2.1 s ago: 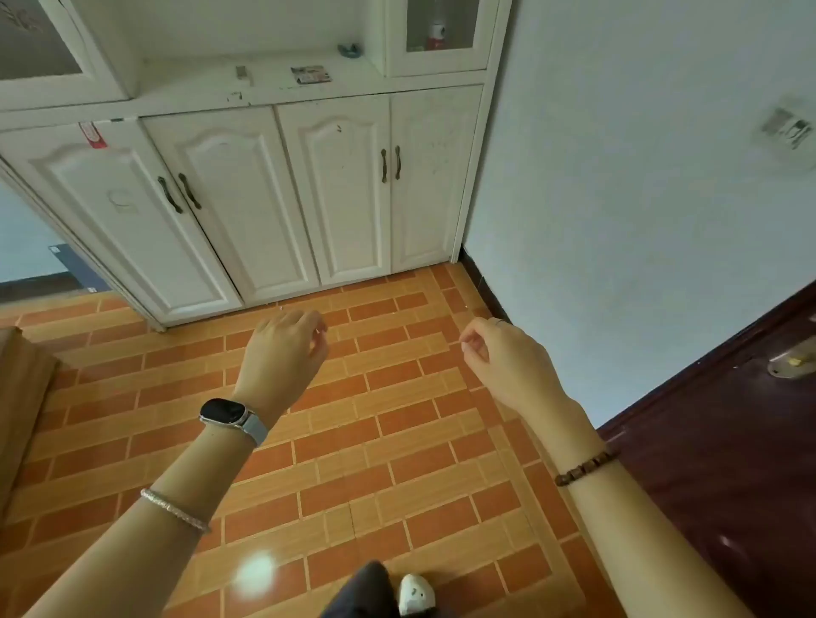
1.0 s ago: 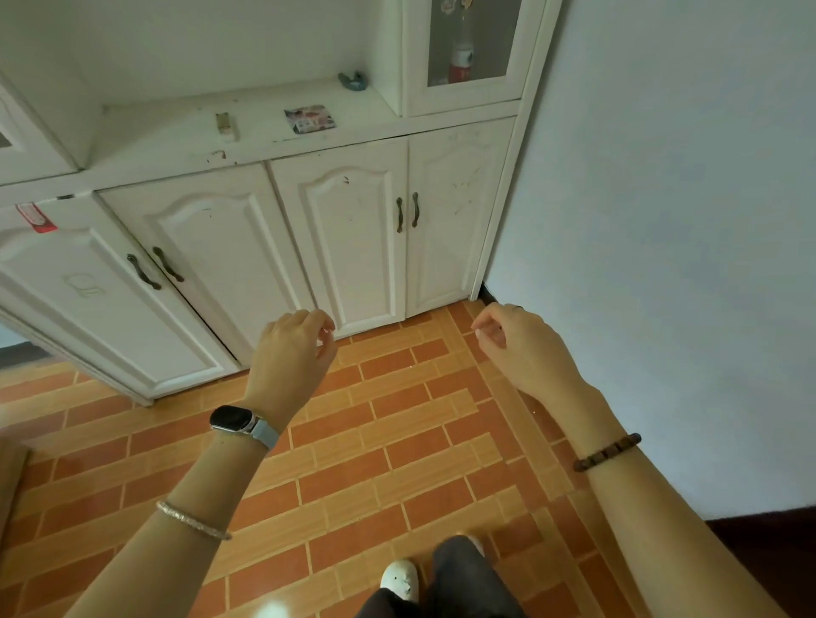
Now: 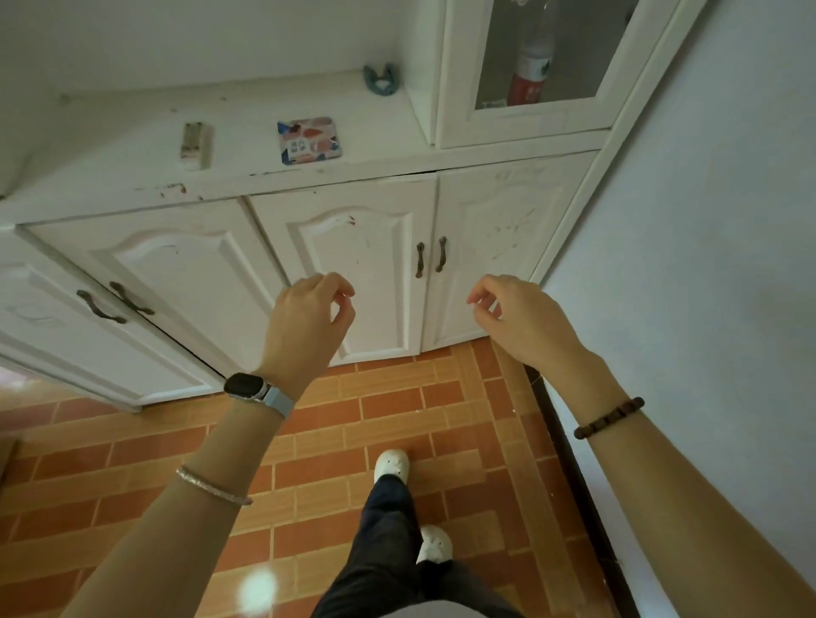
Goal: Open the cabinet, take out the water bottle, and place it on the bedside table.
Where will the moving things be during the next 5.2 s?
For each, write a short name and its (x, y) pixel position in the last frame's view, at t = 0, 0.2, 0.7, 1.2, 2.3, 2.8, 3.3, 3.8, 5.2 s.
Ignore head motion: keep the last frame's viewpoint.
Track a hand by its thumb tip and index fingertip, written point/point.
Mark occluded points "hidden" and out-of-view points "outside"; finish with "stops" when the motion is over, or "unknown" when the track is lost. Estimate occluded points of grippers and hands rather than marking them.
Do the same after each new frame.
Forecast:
white glass-paneled cabinet door: (551, 61) (551, 61) (551, 61) (551, 61) outside outside outside outside outside
left hand: (342, 296)/(348, 293) (357, 235)/(363, 233) (396, 117)/(401, 115) outside outside outside outside outside outside
right hand: (477, 303)/(471, 298) (476, 252)/(470, 252) (497, 131)/(492, 130) outside outside outside unknown

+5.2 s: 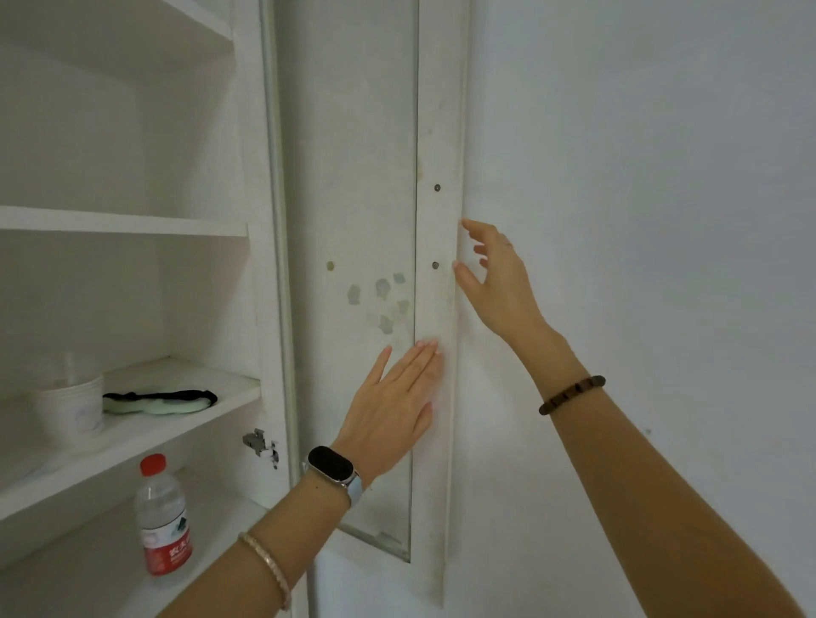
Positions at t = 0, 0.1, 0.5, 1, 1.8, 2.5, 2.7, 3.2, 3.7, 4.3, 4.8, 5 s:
red-capped water bottle: (163, 520) (163, 520) (163, 520) (163, 520) (146, 504) (154, 510) (156, 524) outside outside hidden hidden hidden
left hand: (427, 399)/(435, 351) (398, 407)/(402, 368) (246, 498)/(251, 485) outside/(122, 610) (156, 582)/(143, 539) (160, 595)/(141, 553) (161, 617)/(139, 575) outside outside unknown
right hand: (458, 263)/(465, 225) (452, 281)/(455, 249) (359, 399)/(352, 393) (231, 500)/(232, 491) (125, 501)/(146, 479) (131, 503)/(149, 487) (130, 514)/(150, 497) outside unknown

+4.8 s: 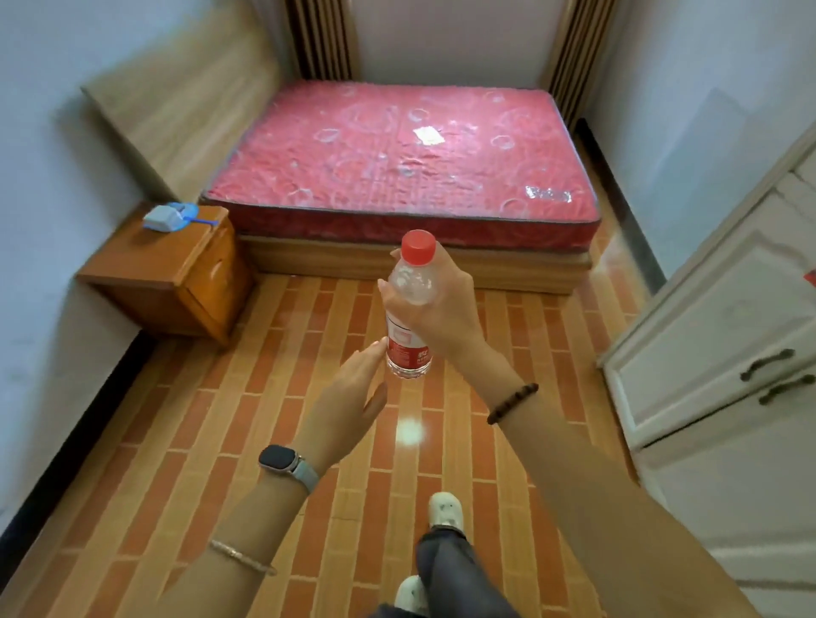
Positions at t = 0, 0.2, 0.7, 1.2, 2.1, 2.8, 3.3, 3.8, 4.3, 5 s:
red-capped water bottle: (412, 308) (357, 272) (279, 208) (178, 169) (116, 112) (54, 119) (49, 160) (95, 218) (102, 225) (89, 229)
left hand: (386, 382)/(386, 336) (346, 345)/(340, 303) (289, 274)/(271, 239) (196, 225)/(177, 191) (139, 156)/(119, 139) (82, 156)/(63, 145) (75, 188)/(56, 183) (117, 235)/(96, 229) (122, 240)/(102, 233) (108, 240)/(91, 235)
right hand: (381, 285)/(402, 261) (325, 250)/(341, 230) (248, 189)/(254, 173) (143, 152)/(148, 137) (83, 97)/(87, 90) (23, 108)/(26, 103) (23, 154)/(19, 142) (75, 215)/(70, 202) (84, 225)/(80, 213) (85, 230)/(79, 218)

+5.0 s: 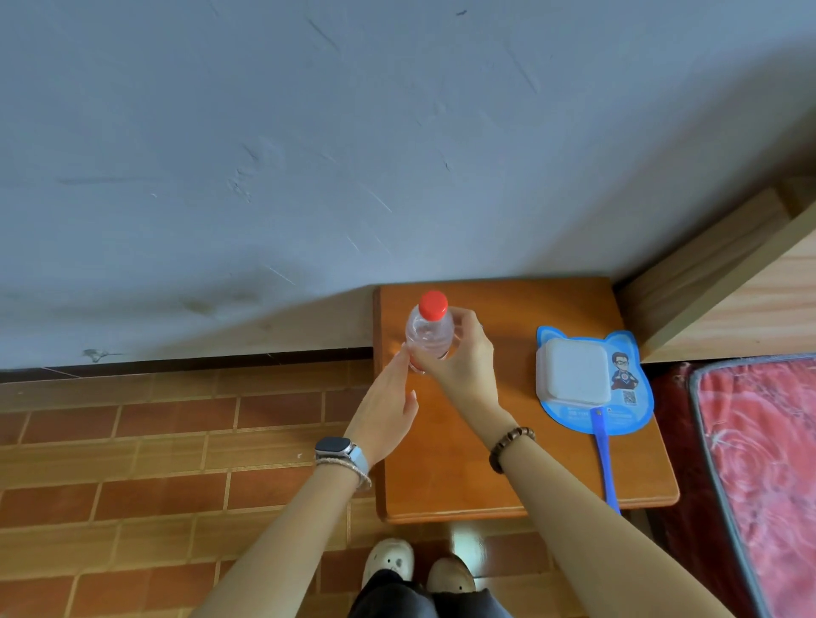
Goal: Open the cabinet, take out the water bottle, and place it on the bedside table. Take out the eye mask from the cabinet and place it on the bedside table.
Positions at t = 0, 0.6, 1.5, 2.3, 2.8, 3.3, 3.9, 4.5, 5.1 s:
red-capped water bottle: (428, 334) (425, 287) (423, 293) (423, 293) (423, 293) (423, 293) (423, 293) hidden hidden
left hand: (414, 386)/(415, 344) (408, 334)/(419, 319) (409, 337)/(412, 288) (411, 355)/(409, 337) (537, 452)/(535, 419) outside unknown
right hand: (408, 345)/(440, 310) (400, 292)/(443, 271) (429, 303)/(440, 271) (534, 340)/(524, 332) (767, 542)/(751, 526) outside unknown

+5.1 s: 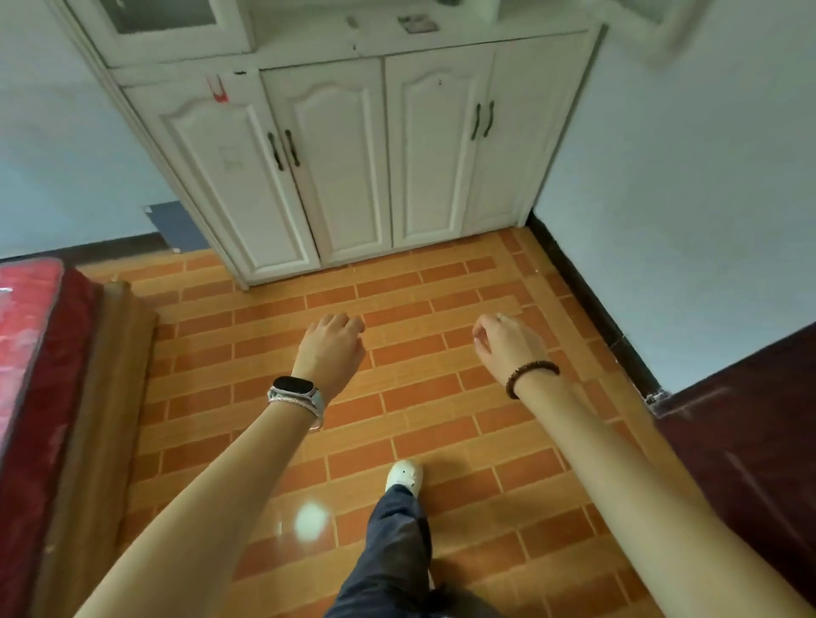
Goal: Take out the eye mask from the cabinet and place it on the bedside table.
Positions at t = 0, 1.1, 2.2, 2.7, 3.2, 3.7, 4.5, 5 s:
left hand: (355, 339)/(358, 328) (492, 174)/(495, 171) (521, 78)/(524, 76) (538, 40)/(543, 37) outside outside outside outside
right hand: (480, 334)/(477, 333) (575, 194)/(572, 196) (583, 85)/(580, 86) (590, 37)/(587, 39) outside outside outside outside

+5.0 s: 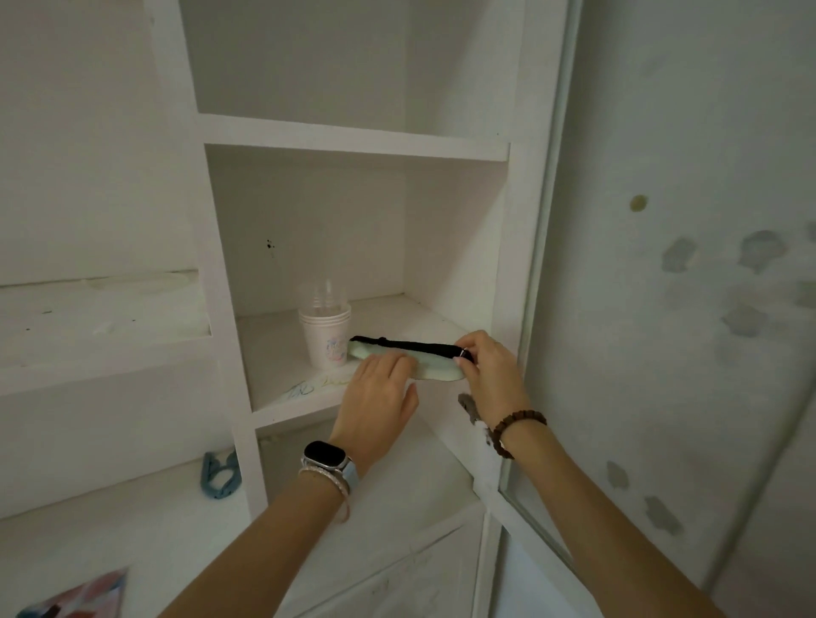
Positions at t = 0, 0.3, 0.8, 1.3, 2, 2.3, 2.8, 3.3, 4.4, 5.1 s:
green eye mask with black strap: (411, 357) (444, 375) (442, 399) (385, 504) outside hidden hidden hidden hidden hidden
left hand: (408, 386)/(412, 367) (396, 380)/(401, 355) (380, 383)/(390, 364) (326, 524)/(331, 496) outside unknown
right hand: (462, 354)/(458, 345) (501, 394)/(491, 376) (501, 407)/(497, 403) (456, 486)/(456, 477) outside unknown

